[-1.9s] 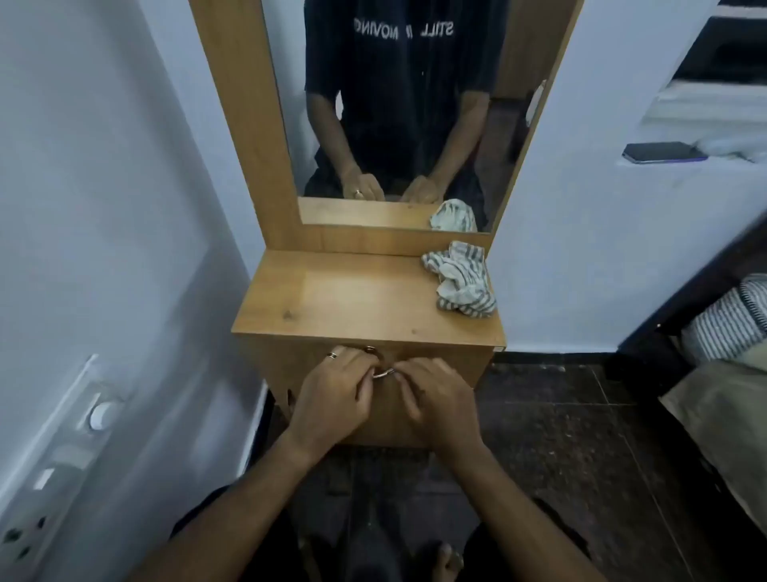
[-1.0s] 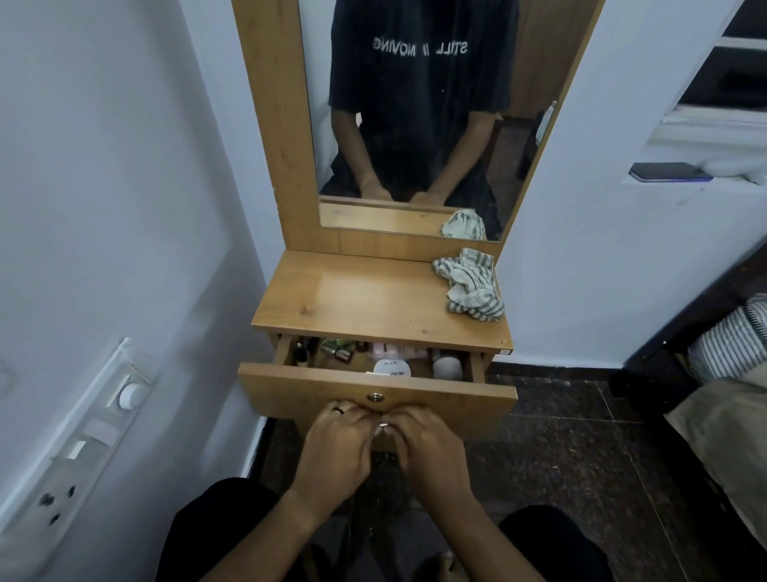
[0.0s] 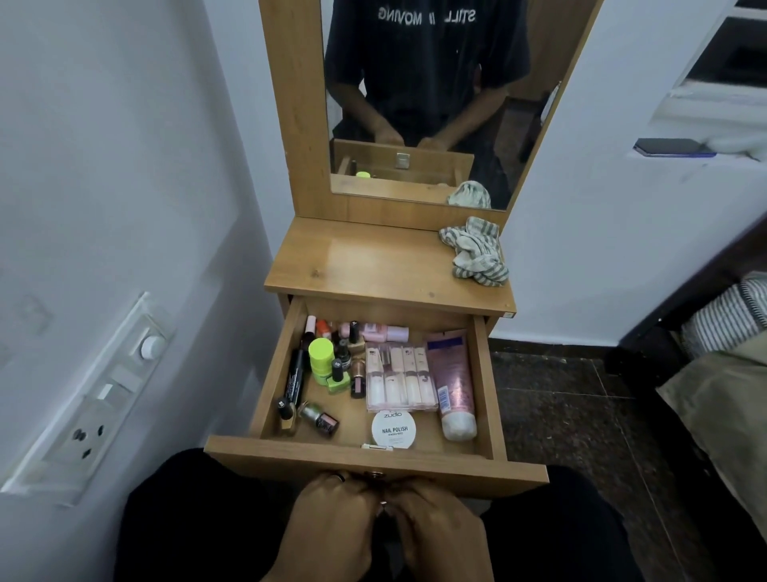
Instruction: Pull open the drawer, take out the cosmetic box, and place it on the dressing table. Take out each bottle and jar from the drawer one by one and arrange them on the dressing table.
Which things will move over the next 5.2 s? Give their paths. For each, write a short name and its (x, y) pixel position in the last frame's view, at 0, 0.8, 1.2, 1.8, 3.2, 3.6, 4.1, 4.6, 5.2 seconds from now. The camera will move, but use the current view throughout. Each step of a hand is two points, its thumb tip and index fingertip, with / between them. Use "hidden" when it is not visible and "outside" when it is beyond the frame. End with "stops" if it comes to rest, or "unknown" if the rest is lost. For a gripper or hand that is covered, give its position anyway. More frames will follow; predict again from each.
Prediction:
clear pink cosmetic box: (400, 378) (399, 386) (401, 381) (395, 353) (402, 247) stops
left hand: (375, 558)/(373, 531) (366, 388)/(352, 411) (378, 385)/(373, 405) (349, 368)/(354, 395) (375, 247)/(366, 253) (375, 249)/(365, 255) (395, 390)/(396, 389) (378, 395)/(387, 396) (361, 338)/(363, 331)
right hand: (389, 522)/(378, 512) (427, 389)/(428, 375) (422, 388)/(423, 373) (433, 356)/(432, 344) (399, 267)/(429, 249) (400, 267)/(433, 248) (399, 448)/(378, 421) (399, 443)/(378, 422) (409, 410)/(390, 385)

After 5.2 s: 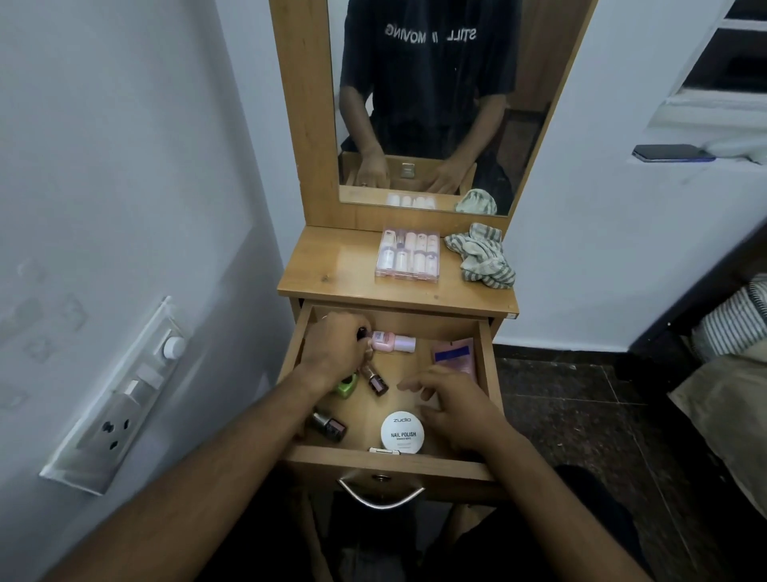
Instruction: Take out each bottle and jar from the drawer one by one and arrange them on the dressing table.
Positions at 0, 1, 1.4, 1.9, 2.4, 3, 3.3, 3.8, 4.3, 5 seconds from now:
beige nail polish with tall black cap: (363, 340) (325, 237) (316, 214) stops
brown nail polish with dark shiny cap: (374, 379) (379, 367) (388, 294) (343, 240) (330, 224) stops
neon green bottle: (330, 362) (330, 362) (330, 362) (330, 362) (330, 362) (330, 362) (328, 366) (304, 322) (305, 226) (304, 221)
green nail polish with black cap: (347, 382) (347, 382) (347, 382) (347, 382) (347, 382) (347, 382) (347, 382) (342, 386) (344, 392) (356, 343)
left hand: (370, 339)/(371, 333) (330, 222)/(322, 214) (326, 208)/(317, 204) (322, 219)/(313, 221) (314, 231)/(311, 222) (314, 317)/(312, 306) (338, 389)/(340, 346) (306, 321)/(301, 297) (308, 216)/(297, 203) (305, 266)/(304, 251)
right hand: (416, 409)/(398, 384) (376, 370)/(386, 373) (378, 309)/(379, 292) (341, 253)/(344, 240) (326, 237)/(333, 229) (350, 329)/(348, 306) (345, 372)/(336, 346) (337, 363)/(335, 335) (349, 397)/(332, 376) (354, 343)/(354, 326)

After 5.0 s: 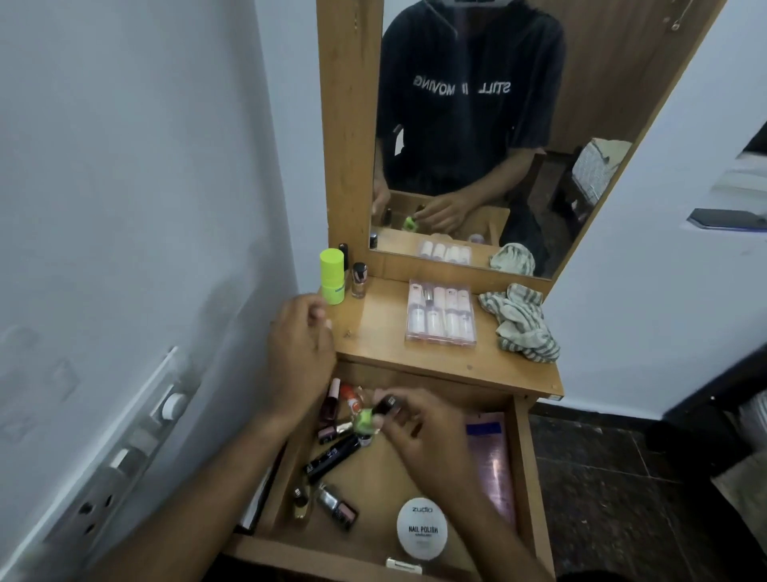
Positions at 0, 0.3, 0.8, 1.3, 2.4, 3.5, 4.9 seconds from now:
green nail polish with black cap: (374, 415) (407, 300) (384, 272) (380, 276) (379, 268) stops
dark nail polish with pale label: hidden (369, 427) (369, 424) (366, 429) (358, 290) stops
pink bottle with pale cap: (406, 405) (406, 405) (406, 405) (406, 405) (398, 407) (409, 336) (387, 313)
small dark bottle with gold cap: (334, 431) (334, 431) (334, 431) (334, 431) (334, 431) hidden (358, 419)
left hand: (325, 323)/(326, 308) (361, 412)/(362, 410) (359, 432)/(369, 414) (366, 434)/(372, 430) (366, 284)/(355, 278) (362, 405)/(359, 407) (365, 415)/(362, 408)
right hand: (374, 422)/(375, 400) (404, 298)/(409, 290) (376, 264)/(384, 267) (379, 271)/(394, 257) (427, 423)/(415, 398) (411, 354)/(424, 342) (387, 404)/(391, 403)

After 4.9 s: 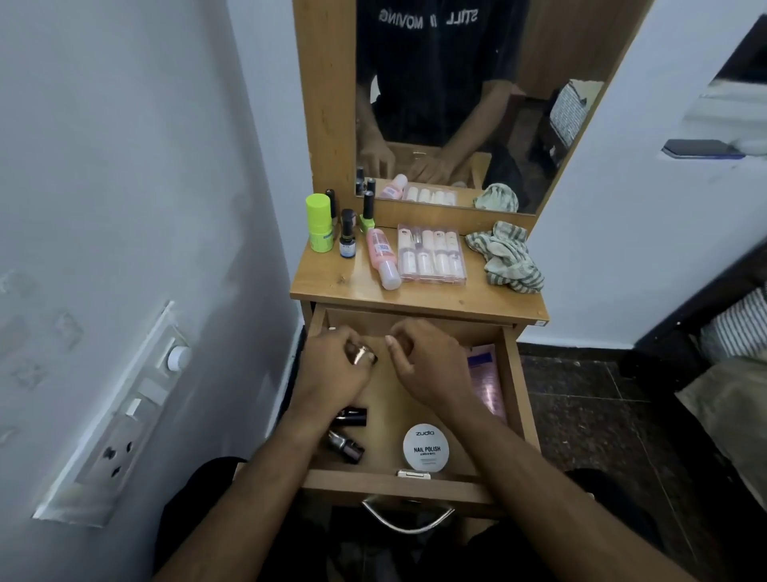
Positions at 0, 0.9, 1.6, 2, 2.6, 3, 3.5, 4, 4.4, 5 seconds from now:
small dark bottle with gold cap: (361, 355) (327, 244) (324, 241) stops
peach nail polish with black cap: hidden (369, 350) (370, 345) (370, 258) (352, 254) (356, 258) stops
lip balm with orange cap: (351, 348) (351, 348) (351, 348) (356, 342) (364, 335) (368, 337) (367, 332) (327, 264) (329, 255) (334, 248)
left hand: (367, 352)/(364, 345) (339, 247)/(323, 237) (326, 253)/(302, 231) (344, 318)/(346, 308) (365, 351)/(360, 344) (369, 341)/(364, 347) (372, 345)/(363, 355) (329, 287)/(324, 276) (337, 273)/(327, 267) (344, 265)/(332, 260)
right hand: (388, 339)/(391, 338) (375, 361)/(362, 355) (367, 350)/(362, 342) (360, 260)/(367, 237) (346, 254)/(352, 231) (346, 259)/(355, 229) (375, 240)/(394, 228) (351, 328)/(355, 320) (360, 409)/(338, 397) (345, 433)/(349, 413)

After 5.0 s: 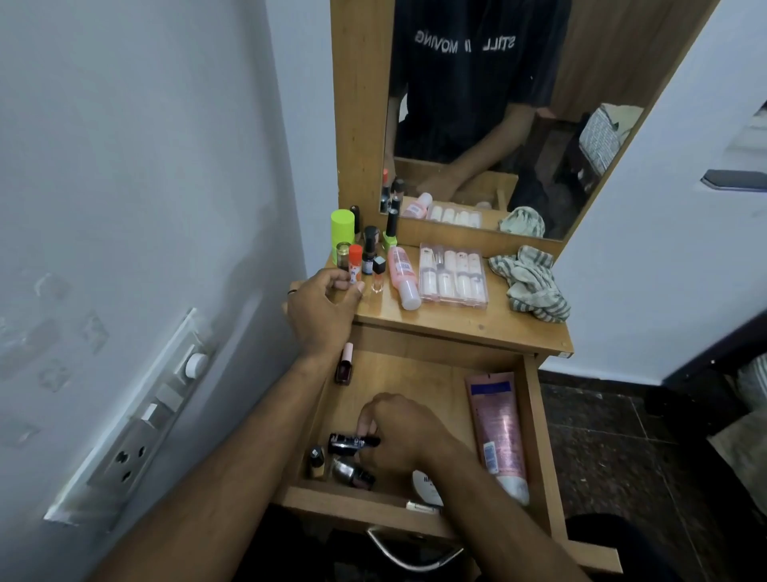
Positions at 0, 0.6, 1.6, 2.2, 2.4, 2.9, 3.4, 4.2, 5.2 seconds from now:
lip balm with orange cap: (355, 264) (364, 275) (370, 306) (351, 271) (351, 269) (358, 264) stops
black cosmetic tube: (354, 443) (379, 365) (392, 282) (385, 275) (380, 276) (374, 269) stops
left hand: (363, 282)/(351, 276) (353, 291)/(342, 272) (365, 302)/(377, 289) (348, 285)/(346, 274) (355, 283)/(348, 272) (364, 275)/(355, 267) (364, 278)/(355, 268) (357, 290)/(342, 273) (325, 463)/(328, 454)
right hand: (354, 454)/(359, 433) (375, 376)/(376, 358) (388, 289)/(397, 263) (382, 279)/(385, 249) (376, 280)/(379, 250) (369, 275)/(377, 249) (366, 271)/(378, 247) (355, 405)/(366, 376) (349, 462)/(376, 464)

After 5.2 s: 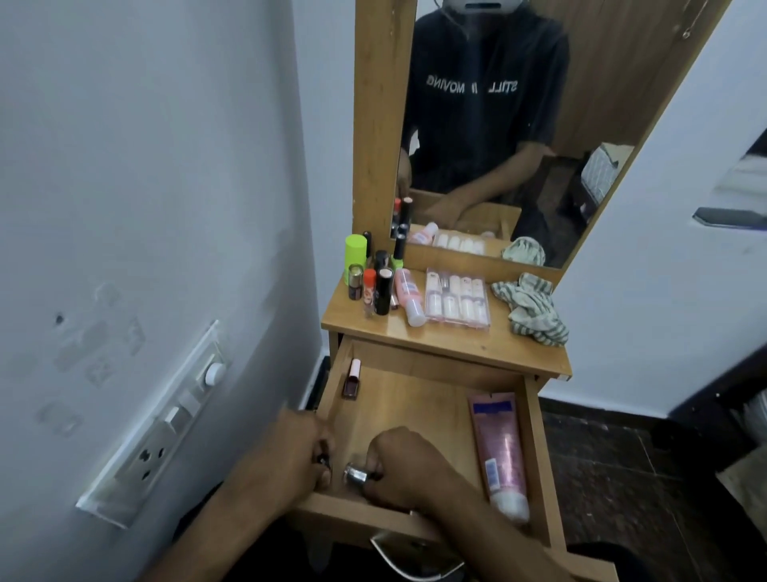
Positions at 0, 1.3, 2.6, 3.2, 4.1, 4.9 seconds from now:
yellow nail polish with black cap: (322, 461) (348, 289) (359, 289) stops
silver glitter nail polish: (358, 476) (387, 372) (397, 309) stops
dark red lip gloss with pink cap: (351, 379) (351, 379) hidden hidden (370, 300) (374, 300)
left hand: (330, 472)/(334, 463) (349, 283)/(339, 274) (366, 366)/(362, 370) (368, 380)/(365, 390) (378, 300)/(373, 300) (382, 306)/(369, 294)
right hand: (353, 474)/(379, 478) (381, 372)/(386, 354) (428, 415)/(433, 398) (429, 412)/(433, 400) (431, 418)/(432, 411) (426, 481)/(428, 468)

